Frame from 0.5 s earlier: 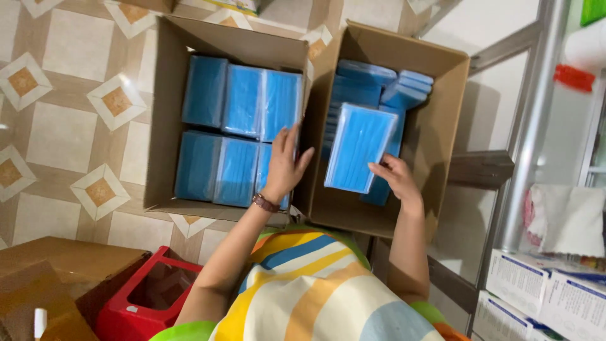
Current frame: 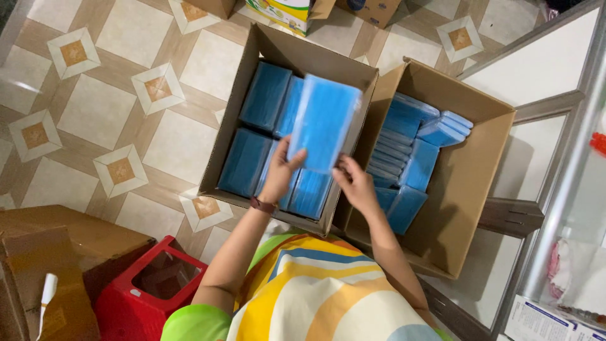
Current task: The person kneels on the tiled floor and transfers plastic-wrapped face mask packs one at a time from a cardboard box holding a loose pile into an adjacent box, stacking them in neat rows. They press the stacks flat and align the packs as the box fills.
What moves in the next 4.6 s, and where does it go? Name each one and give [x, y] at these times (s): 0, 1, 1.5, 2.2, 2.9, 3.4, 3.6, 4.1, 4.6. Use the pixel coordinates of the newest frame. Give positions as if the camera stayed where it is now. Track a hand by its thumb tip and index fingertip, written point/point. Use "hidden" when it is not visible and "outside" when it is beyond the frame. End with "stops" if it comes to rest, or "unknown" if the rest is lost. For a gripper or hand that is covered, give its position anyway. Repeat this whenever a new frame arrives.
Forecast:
wrapped blue face mask pack: [324, 123] [303, 106] stops
wrapped blue face mask pack: [405, 209] [405, 209] [405, 209] [402, 209] [395, 217] [429, 169] [418, 168] [330, 138] [269, 97]
left hand: [307, 152]/[305, 136] [293, 123]/[284, 104] [337, 129]/[330, 109] [372, 168]/[377, 145] [369, 167]/[375, 150] [373, 173]/[371, 148] [369, 172]/[361, 145] [298, 151]/[302, 146] [263, 120]/[259, 120]
right hand: [334, 170]/[337, 157] [327, 173]/[325, 166] [335, 171]/[333, 166] [400, 196]/[407, 178] [403, 203]/[397, 198] [458, 183]/[459, 174] [454, 190]/[454, 178] [380, 164]/[370, 151] [316, 185]/[316, 177]

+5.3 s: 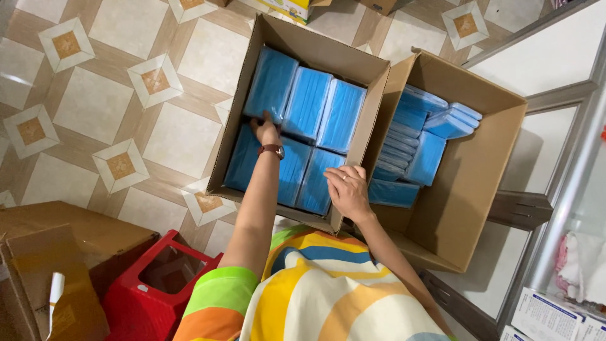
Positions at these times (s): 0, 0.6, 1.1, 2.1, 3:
wrapped blue face mask pack: [392, 193] [392, 193] [393, 185] [380, 210] [426, 160]
left hand: [265, 112]/[259, 113] [341, 131]/[338, 119] [385, 163]/[390, 144] [385, 158]/[389, 145] [410, 166]/[404, 141]
right hand: [327, 179]/[326, 174] [335, 177]/[333, 173] [400, 171]/[398, 166] [388, 212]/[391, 197] [424, 179]/[419, 168]

